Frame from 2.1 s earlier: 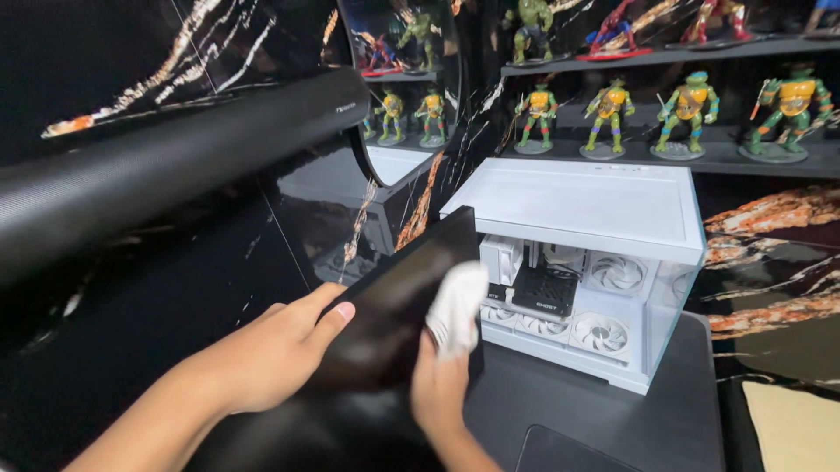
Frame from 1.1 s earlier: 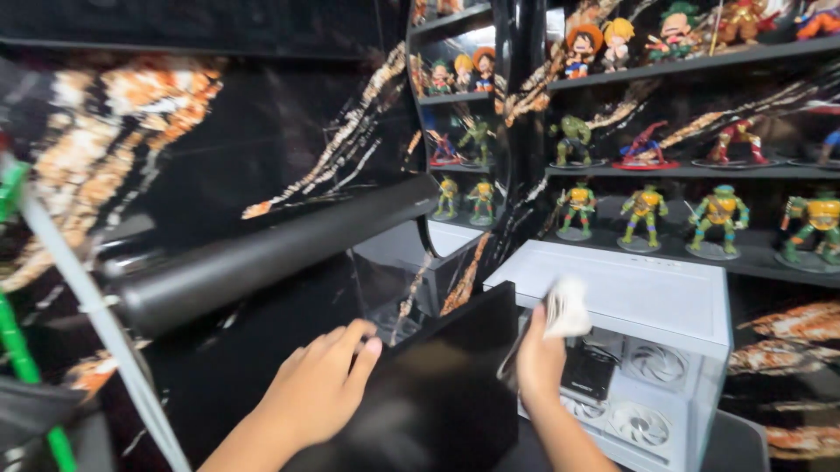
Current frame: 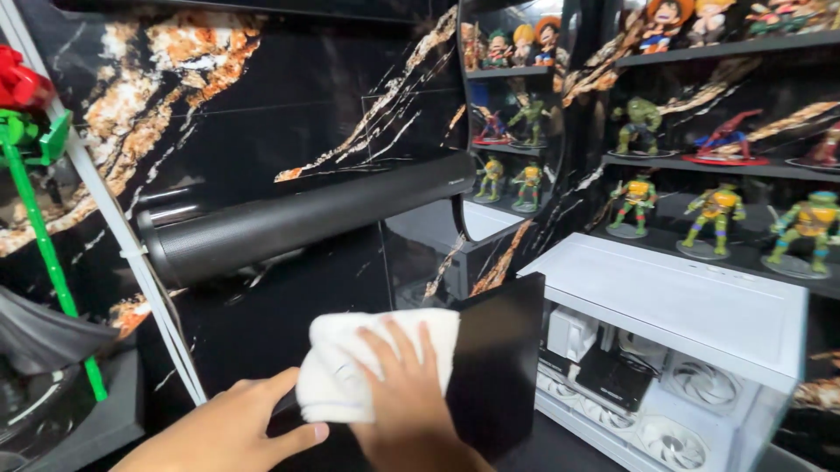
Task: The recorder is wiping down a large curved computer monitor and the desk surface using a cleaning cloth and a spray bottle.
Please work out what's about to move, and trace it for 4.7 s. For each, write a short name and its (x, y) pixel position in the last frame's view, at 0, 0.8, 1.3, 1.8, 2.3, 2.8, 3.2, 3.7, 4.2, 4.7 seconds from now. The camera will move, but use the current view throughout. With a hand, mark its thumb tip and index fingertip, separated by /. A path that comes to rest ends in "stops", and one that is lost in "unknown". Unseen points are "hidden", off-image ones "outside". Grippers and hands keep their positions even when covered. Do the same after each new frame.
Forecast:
white cleaning cloth: (375, 359) (497, 300) (380, 368) outside hidden outside (289, 454) (494, 326) (531, 308) (450, 362)
left hand: (328, 430)/(313, 384) (209, 446)/(189, 438) outside unknown
right hand: (375, 388)/(390, 323) (471, 315)/(481, 283) (351, 396)/(358, 355) outside unknown

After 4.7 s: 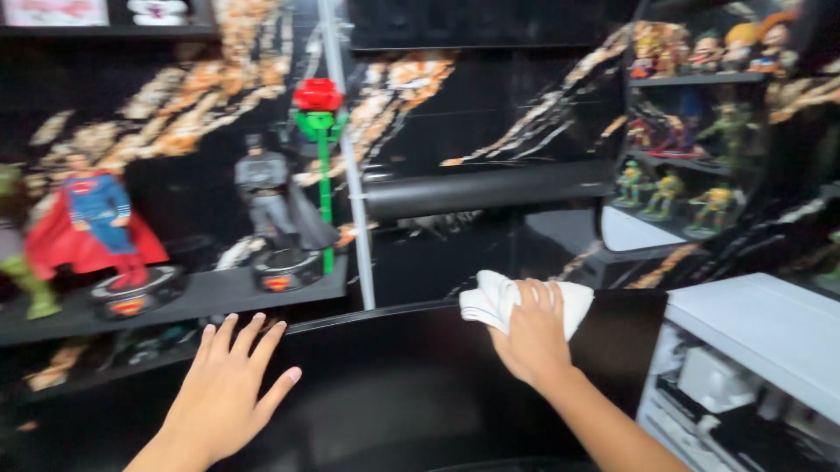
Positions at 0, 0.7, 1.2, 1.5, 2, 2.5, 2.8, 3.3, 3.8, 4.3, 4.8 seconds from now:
white cleaning cloth: (522, 304) (87, 427) outside outside (297, 392) outside (390, 356) outside (445, 392) outside outside
left hand: (295, 374)/(281, 318) outside outside/(26, 467) outside (17, 466)/(63, 440) (9, 446)/(68, 425) outside/(58, 416) outside/(94, 441) outside outside outside
right hand: (492, 324)/(511, 294) (27, 469)/(50, 410) (238, 448)/(211, 456) (387, 428)/(365, 421) (249, 419)/(311, 376) outside (353, 358)/(384, 357) outside (418, 394)/(435, 382) outside outside

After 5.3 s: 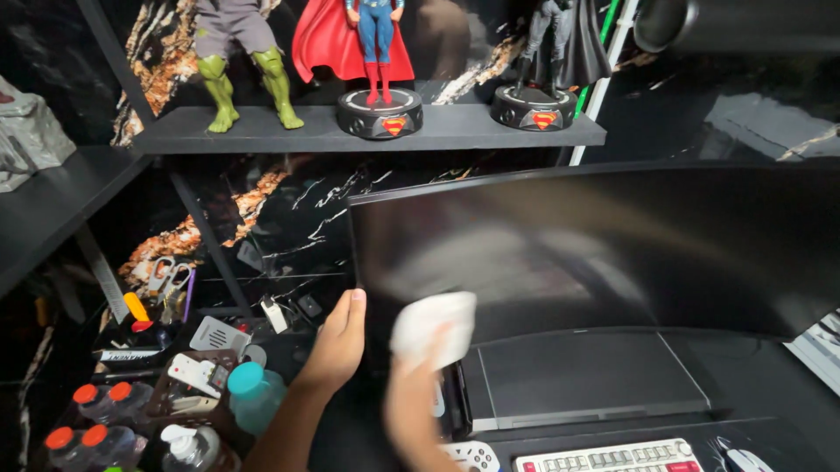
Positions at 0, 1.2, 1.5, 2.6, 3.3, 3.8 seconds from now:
white cleaning cloth: (434, 329) (787, 278) (562, 268) (602, 305) (599, 235) (747, 295)
left hand: (359, 297)/(370, 305) (590, 203)/(582, 165) (592, 196)/(586, 162) (570, 186)/(565, 174) (569, 188)/(566, 172) (574, 197)/(569, 159)
right hand: (414, 356)/(466, 333) (729, 262)/(801, 262) (558, 286)/(581, 259) (640, 331)/(621, 312) (568, 267)/(595, 228) (785, 269)/(755, 268)

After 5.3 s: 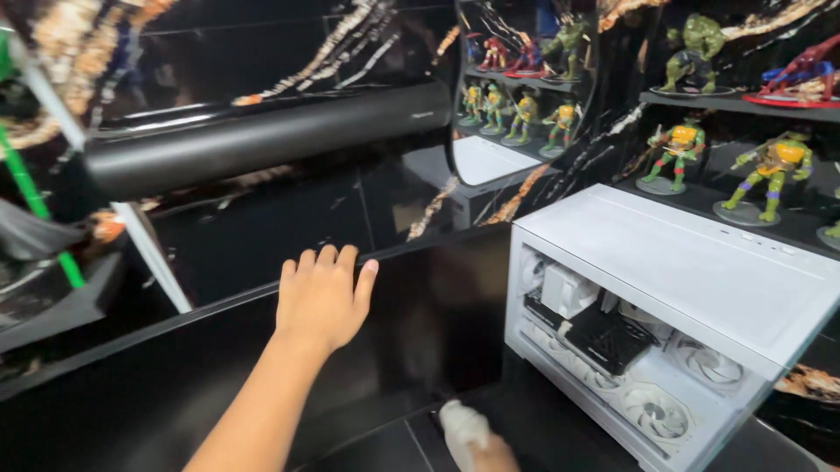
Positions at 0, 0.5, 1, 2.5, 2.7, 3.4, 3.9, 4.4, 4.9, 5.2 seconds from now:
white cleaning cloth: (463, 431) (475, 275) (509, 413) outside outside outside (370, 399) outside (222, 364) outside
left hand: (368, 267)/(346, 257) (425, 232)/(400, 246) (420, 244)/(399, 255) outside outside outside outside outside outside outside
right hand: (471, 450)/(476, 428) (475, 321)/(454, 265) (518, 398)/(524, 385) outside outside outside (327, 415)/(334, 415) outside (166, 398)/(191, 365) outside

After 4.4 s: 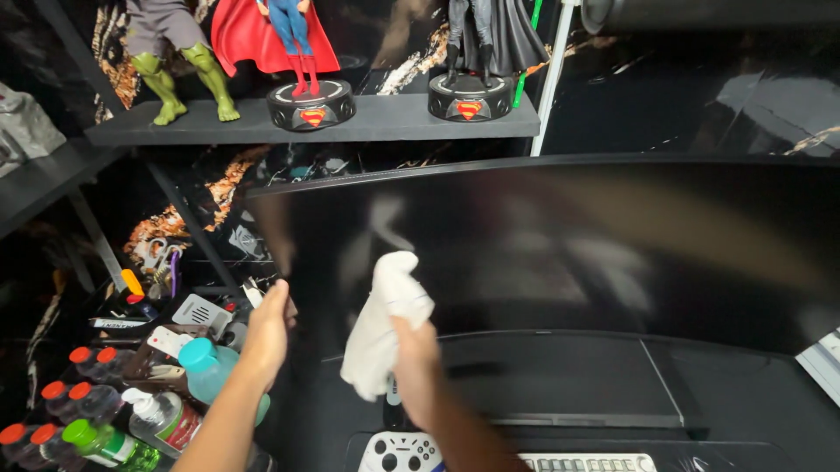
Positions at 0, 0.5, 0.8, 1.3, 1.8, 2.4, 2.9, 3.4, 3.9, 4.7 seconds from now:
white cleaning cloth: (385, 324) (680, 211) (390, 236) (622, 253) (359, 248) (601, 255) (353, 351) (517, 206) (502, 385) (430, 460)
left hand: (275, 280)/(292, 301) (254, 216)/(279, 220) (254, 217)/(290, 241) (245, 216)/(283, 212) (252, 220)/(276, 218) (252, 218)/(273, 220) (252, 219)/(274, 219) (251, 219)/(268, 221) (272, 245)/(271, 240) (316, 392)/(309, 383)
right hand: (396, 313)/(388, 297) (622, 217)/(632, 203) (376, 268)/(397, 216) (607, 244)/(604, 224) (341, 297)/(327, 229) (581, 246)/(579, 237) (366, 384)/(352, 350) (477, 242)/(501, 192) (516, 373)/(518, 364) (452, 423)/(436, 420)

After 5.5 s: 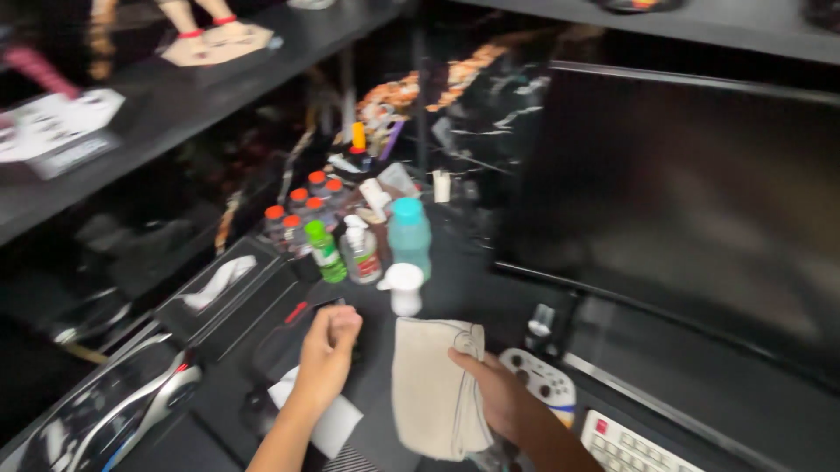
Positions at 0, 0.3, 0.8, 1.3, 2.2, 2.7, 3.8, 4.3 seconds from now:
white cleaning cloth: (438, 387) (346, 428) outside outside hidden hidden hidden hidden
white and clear spray bottle: (404, 296) (404, 296) (404, 296) (404, 296) (410, 288) (600, 346) outside outside
left hand: (355, 323)/(355, 317) (306, 408)/(314, 403) outside (208, 408)/(196, 395) (413, 288)/(419, 257) (605, 310)/(634, 269) (597, 368)/(613, 347) (572, 368)/(597, 352)
right hand: (456, 353)/(438, 352) (366, 384)/(352, 393) (210, 448)/(216, 432) (329, 391)/(334, 380) (475, 325)/(471, 313) (573, 333)/(570, 307) (722, 441)/(722, 421) (692, 435)/(701, 422)

